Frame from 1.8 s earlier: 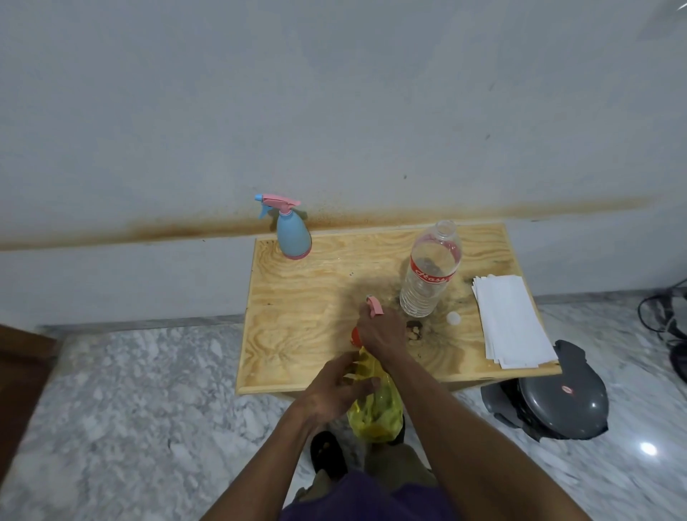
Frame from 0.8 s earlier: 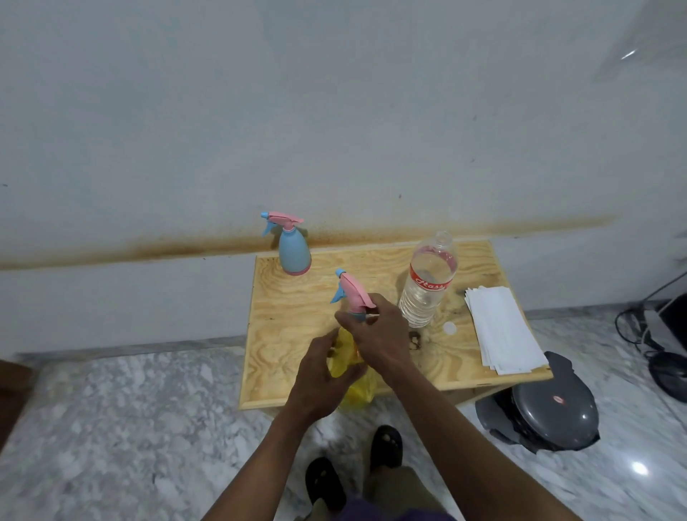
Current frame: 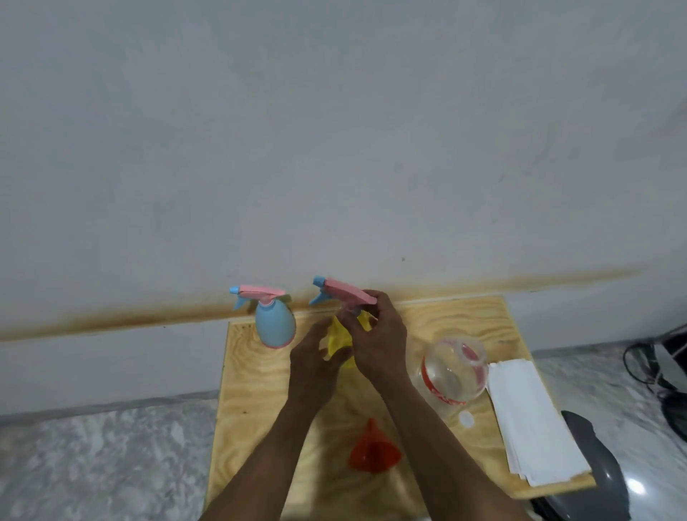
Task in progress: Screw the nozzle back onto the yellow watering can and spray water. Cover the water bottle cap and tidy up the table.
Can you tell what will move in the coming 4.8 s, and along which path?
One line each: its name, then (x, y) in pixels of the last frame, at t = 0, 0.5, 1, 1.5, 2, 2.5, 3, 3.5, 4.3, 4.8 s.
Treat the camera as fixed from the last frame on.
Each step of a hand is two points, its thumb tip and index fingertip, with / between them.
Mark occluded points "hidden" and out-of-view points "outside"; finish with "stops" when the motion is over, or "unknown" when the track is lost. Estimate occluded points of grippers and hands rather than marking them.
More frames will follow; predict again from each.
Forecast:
yellow spray bottle: (343, 331) (350, 320) (355, 311) stops
white bottle cap: (466, 419) (466, 419) (466, 419) (466, 419) (468, 417) (477, 393) (465, 347) (463, 345) (464, 340) (449, 337)

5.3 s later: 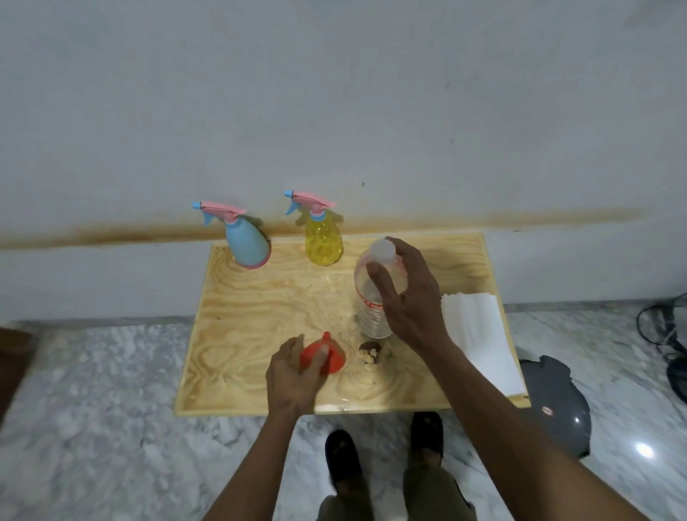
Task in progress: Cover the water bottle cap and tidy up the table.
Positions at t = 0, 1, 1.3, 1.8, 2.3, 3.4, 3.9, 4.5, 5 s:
clear water bottle with red label: (378, 290) (449, 248) (476, 217) (466, 208) stops
white bottle cap: (383, 250) (496, 185) (518, 162) (502, 150) (495, 149) stops
red funnel: (324, 356) (367, 260) (403, 235) (413, 237) (403, 247) stops
white paper tissue: hidden hidden hidden hidden hidden hidden (480, 330) (513, 310) (503, 319)
left hand: (328, 346)/(301, 340) (385, 259)/(358, 250) (423, 235)/(392, 226) (425, 244)/(408, 227) (415, 255)/(390, 237) (432, 357)/(415, 335) (413, 385)/(398, 358) stops
right hand: (372, 264)/(384, 243) (481, 189)/(490, 179) (502, 168)/(512, 156) (488, 157)/(496, 150) (480, 157)/(494, 148) (479, 329)/(486, 319) (479, 342)/(475, 345) (535, 324)/(531, 327) (511, 315)/(506, 319)

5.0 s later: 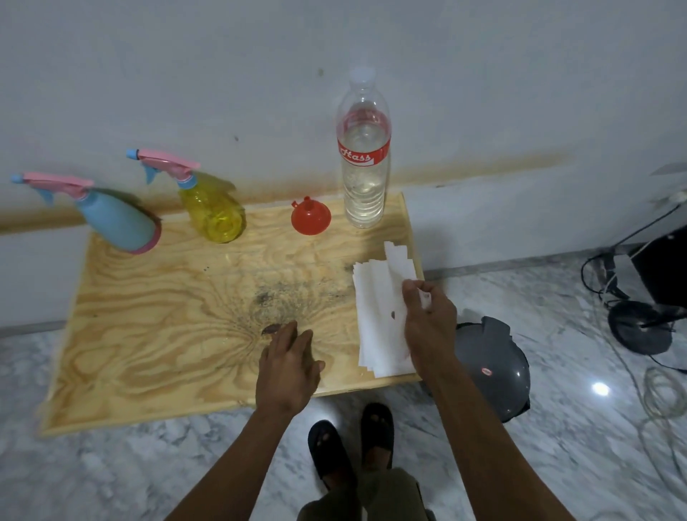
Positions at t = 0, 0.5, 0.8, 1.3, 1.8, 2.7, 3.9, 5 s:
white paper tissue: (403, 285) (341, 283) (286, 286) (243, 256) (178, 254) (192, 293) (198, 324) (330, 386)
left hand: (320, 366)/(307, 335) (319, 360)/(306, 335) (223, 343)/(221, 319) (121, 333)/(119, 316) (120, 335)/(119, 317) (109, 343)/(109, 325) (112, 366)/(109, 348) (239, 389)/(236, 362)
right hand: (410, 280)/(408, 284) (345, 277)/(342, 273) (291, 274)/(288, 256) (237, 293)/(251, 258) (167, 282)/(184, 255) (196, 321)/(191, 294) (203, 366)/(198, 344) (330, 402)/(329, 386)

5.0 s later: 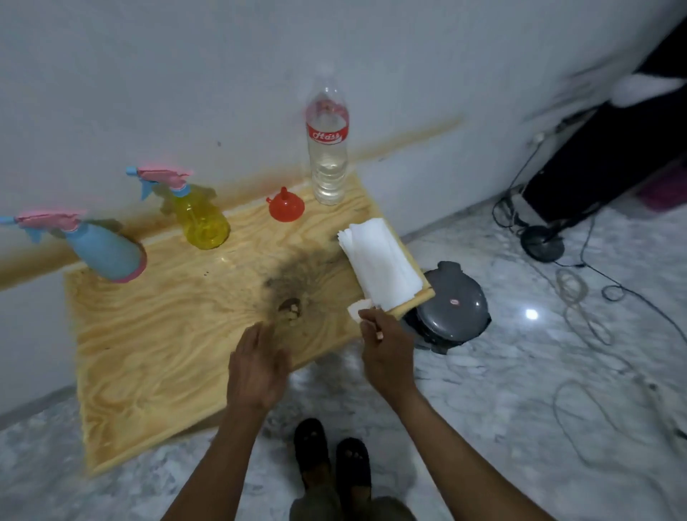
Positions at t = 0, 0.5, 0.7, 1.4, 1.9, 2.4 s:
white paper tissue: (363, 312) (527, 318) (542, 294) (540, 276) (537, 280) (510, 288)
left hand: (284, 349)/(269, 336) (429, 279)/(417, 257) (467, 264)/(460, 241) (494, 243)/(478, 235) (488, 237)/(473, 229) (490, 251)/(478, 242)
right hand: (368, 322)/(361, 312) (534, 319)/(525, 312) (551, 297)/(542, 294) (550, 268)/(543, 273) (541, 281)/(538, 284) (516, 284)/(515, 288)

